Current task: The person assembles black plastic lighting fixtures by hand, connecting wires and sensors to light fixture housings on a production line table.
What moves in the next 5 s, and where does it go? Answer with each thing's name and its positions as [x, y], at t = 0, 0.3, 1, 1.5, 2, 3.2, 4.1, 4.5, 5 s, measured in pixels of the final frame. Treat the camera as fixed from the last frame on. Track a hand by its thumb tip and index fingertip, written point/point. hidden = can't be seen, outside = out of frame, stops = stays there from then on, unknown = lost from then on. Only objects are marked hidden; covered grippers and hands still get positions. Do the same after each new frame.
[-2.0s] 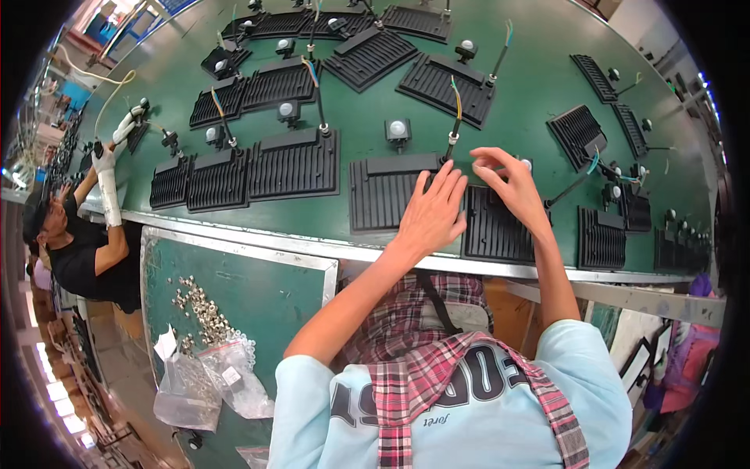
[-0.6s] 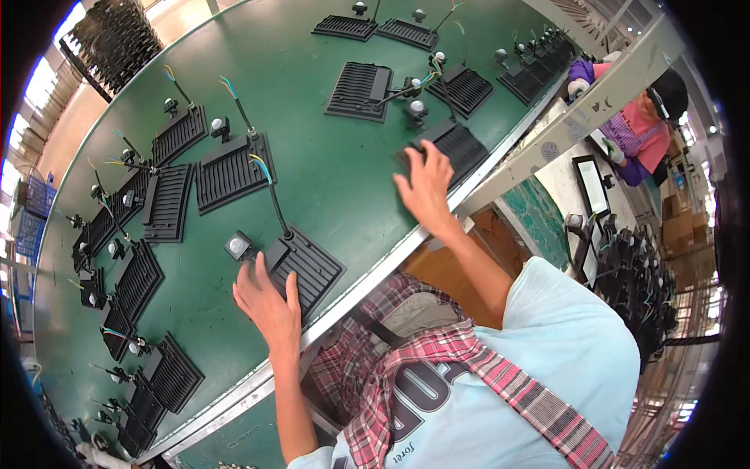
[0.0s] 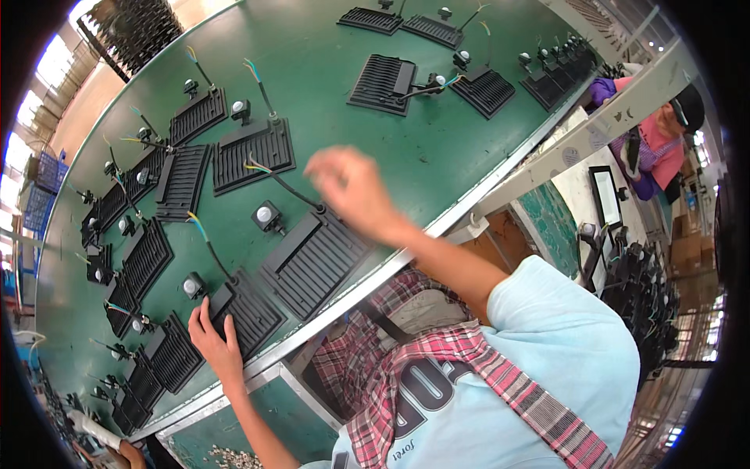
black ribbed floodlight housing with sensor: [243, 314] [244, 310] [242, 311] [229, 323] [219, 364] [220, 351] [222, 344] [219, 364] [216, 362]
black ribbed floodlight housing with sensor: [382, 84] [394, 81] [418, 188] [422, 181] stops
small white sealing ring: hidden hidden hidden hidden hidden [218, 369] [220, 338] [222, 323] hidden
left hand: [228, 318]/[206, 300] [227, 316]/[205, 298] [230, 314]/[207, 295] [206, 311]/[199, 294] [202, 307]/[200, 298] [217, 379]/[214, 371] [218, 341]/[214, 333] [226, 344]/[221, 336] [212, 440]/[207, 438]
right hand: [322, 182]/[317, 172] [354, 84]/[376, 70] [412, 180]/[404, 178] [193, 251]/[195, 266] [214, 305]/[218, 306] [225, 326]/[228, 327] [228, 333]/[228, 333] [231, 330]/[219, 325] [224, 323]/[231, 323]

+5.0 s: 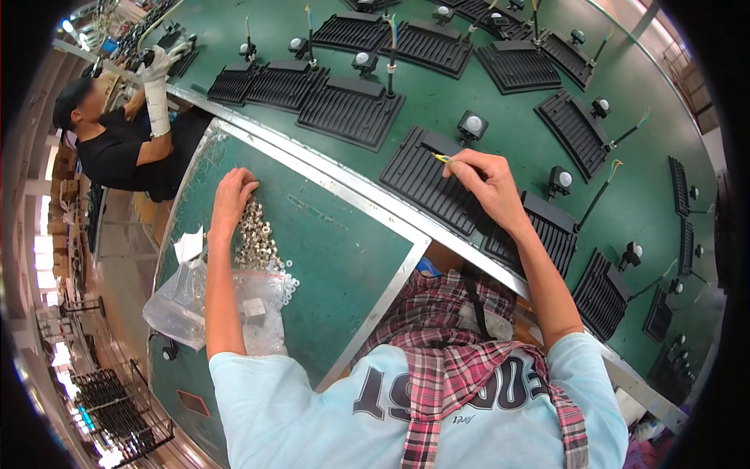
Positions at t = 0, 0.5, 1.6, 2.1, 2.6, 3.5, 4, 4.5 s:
black ribbed floodlight housing with sensor: [436, 179] [445, 179] [456, 180] [438, 175] [386, 131] [364, 120] stops
black ribbed floodlight housing with sensor: [533, 238] [533, 238] [533, 238] [533, 238] [530, 234] [519, 217] [519, 221] [500, 206]
small metal cable gland nut: [251, 188] [397, 139] [506, 146] [488, 172] [427, 122] [406, 105] stops
left hand: [252, 184]/[250, 177] [386, 138]/[390, 134] [474, 188]/[469, 157] [467, 219]/[479, 180] [407, 161]/[418, 127] [508, 196]/[518, 166] [516, 161]/[520, 164] [342, 216]/[337, 211]
right hand: [454, 167]/[450, 172] [445, 167]/[439, 171] [507, 150]/[494, 138] [485, 181]/[486, 169] [551, 222]/[555, 211] [542, 168]/[528, 170] [526, 177]/[520, 176] [513, 176]/[512, 177]

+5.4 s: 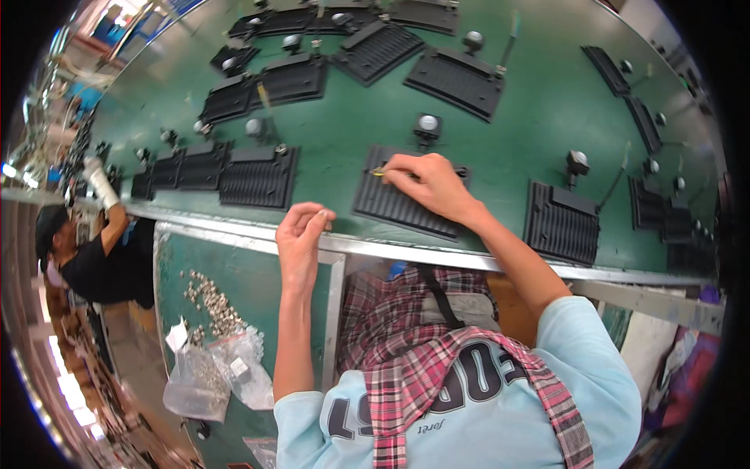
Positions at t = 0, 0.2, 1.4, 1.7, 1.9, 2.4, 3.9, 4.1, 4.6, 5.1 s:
black ribbed floodlight housing with sensor: [410, 193] [419, 193] [422, 192] [406, 196] [403, 200] [408, 195] [420, 192] [420, 192] [421, 193] [434, 192]
small white sealing ring: [327, 213] [360, 187] [393, 180] hidden hidden hidden hidden hidden hidden hidden
small metal cable gland nut: hidden hidden hidden hidden hidden [220, 270] [369, 181] [373, 182] [380, 178] [442, 131]
left hand: [319, 214]/[319, 208] [356, 188]/[354, 180] [393, 184]/[391, 177] [372, 199]/[364, 186] [252, 250]/[245, 245] [222, 274]/[219, 269] [364, 179]/[367, 172] [365, 181]/[369, 172] [380, 181]/[376, 164] [431, 165]/[412, 135]
right hand: [390, 176]/[386, 175] [395, 179]/[391, 179] [400, 183]/[392, 176] [405, 174]/[397, 167] [403, 177]/[402, 174] [401, 181]/[402, 181] [393, 187]/[390, 183] [393, 188]/[390, 184] [394, 183]/[392, 184] [447, 137]/[432, 127]

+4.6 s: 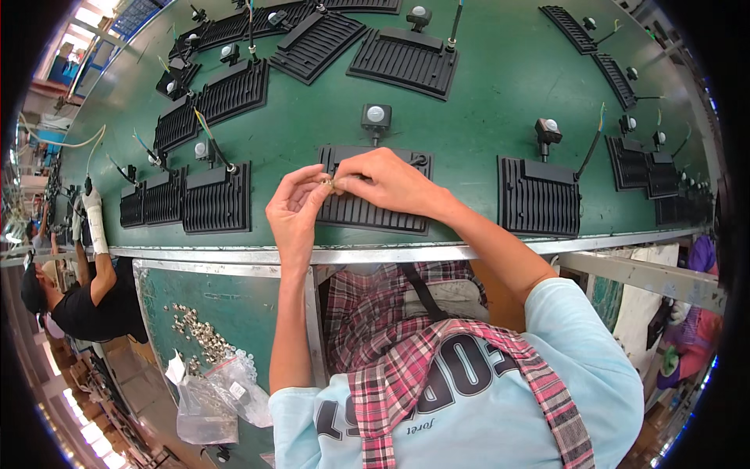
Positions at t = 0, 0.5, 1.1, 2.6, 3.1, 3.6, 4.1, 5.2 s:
black ribbed floodlight housing with sensor: [373, 190] [380, 191] [353, 187] [201, 204] stops
black ribbed floodlight housing with sensor: [539, 196] [539, 196] [539, 196] [381, 198] [378, 203] [374, 198] [370, 205] [371, 195]
black ribbed floodlight housing with sensor: [627, 163] [627, 163] [627, 163] [627, 163] [594, 154] [474, 194] stops
black ribbed floodlight housing with sensor: [568, 29] [568, 29] [568, 29] [568, 29] [568, 29] [568, 29] [563, 36] [550, 175]
small metal cable gland nut: [328, 182] [382, 121] [400, 153] hidden hidden hidden hidden hidden
left hand: [328, 185]/[321, 167] [377, 159]/[352, 131] [404, 190]/[382, 144] [367, 193]/[363, 157] [382, 205]/[373, 163] [370, 203]/[362, 162] [362, 224]/[352, 184] [365, 187]/[357, 153]
right hand: [342, 184]/[342, 185] [388, 127]/[371, 119] [425, 155]/[426, 144] [552, 84]/[574, 79] [572, 161]/[579, 153] [600, 50]/[591, 43] [564, 26]/[581, 32] [538, 129]/[545, 139]

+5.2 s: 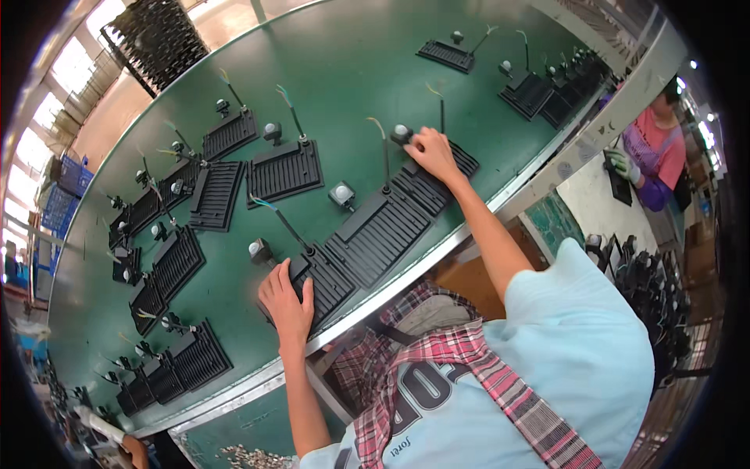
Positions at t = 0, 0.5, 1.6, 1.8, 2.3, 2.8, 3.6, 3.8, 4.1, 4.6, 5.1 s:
black ribbed floodlight housing with sensor: [308, 288] [312, 291] [293, 310] [296, 308] [301, 301] [302, 306] [310, 303] [297, 315] [293, 314] stops
black ribbed floodlight housing with sensor: [436, 175] [450, 189] stops
small white sealing ring: hidden hidden hidden [286, 457] [275, 449] [246, 312] hidden hidden hidden hidden hidden
left hand: [304, 284]/[282, 264] [288, 282]/[280, 268] [252, 431]/[248, 427] [280, 456]/[278, 456] [276, 451]/[273, 452] [247, 317]/[243, 307] [274, 294]/[270, 285] [267, 311]/[259, 301] [238, 434]/[234, 432] [236, 449]/[233, 450] [243, 447]/[237, 447]
right hand: [404, 149]/[415, 151] [339, 185]/[335, 175] [259, 259]/[265, 260] [256, 262]/[260, 260] [255, 270]/[260, 269] [265, 294]/[275, 296] [273, 291]/[257, 288] [272, 284]/[262, 284] [270, 287]/[271, 286] [265, 294]/[271, 295] [268, 288]/[277, 288]

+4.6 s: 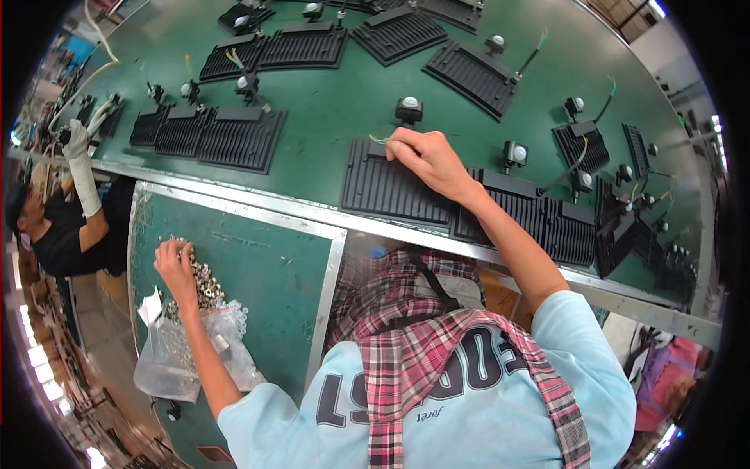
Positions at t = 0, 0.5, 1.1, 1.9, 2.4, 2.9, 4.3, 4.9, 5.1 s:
black ribbed floodlight housing with sensor: [397, 184] [403, 180] [402, 180] [399, 189] [397, 188] [398, 185] [284, 140] stops
black ribbed floodlight housing with sensor: [498, 211] [498, 211] [498, 211] [498, 211] [498, 211] [498, 211] [476, 188] [432, 186] [421, 188]
small metal cable gland nut: hidden [197, 245] [191, 235] [361, 139] [415, 125] [323, 111] stops
left hand: [187, 246]/[183, 246] [195, 250]/[189, 246] [188, 238]/[186, 237] [363, 136]/[366, 126] [417, 127]/[408, 107] [451, 216]/[454, 187] [433, 214]/[455, 184] [448, 133]/[454, 126] [454, 135]/[460, 143]
right hand: [392, 146]/[392, 152] [397, 144]/[400, 152] [396, 145]/[396, 154] [389, 145]/[389, 156] [432, 123]/[416, 112] [468, 140]/[469, 139] [532, 128]/[519, 132] [462, 143]/[450, 156] [462, 153]/[448, 159]

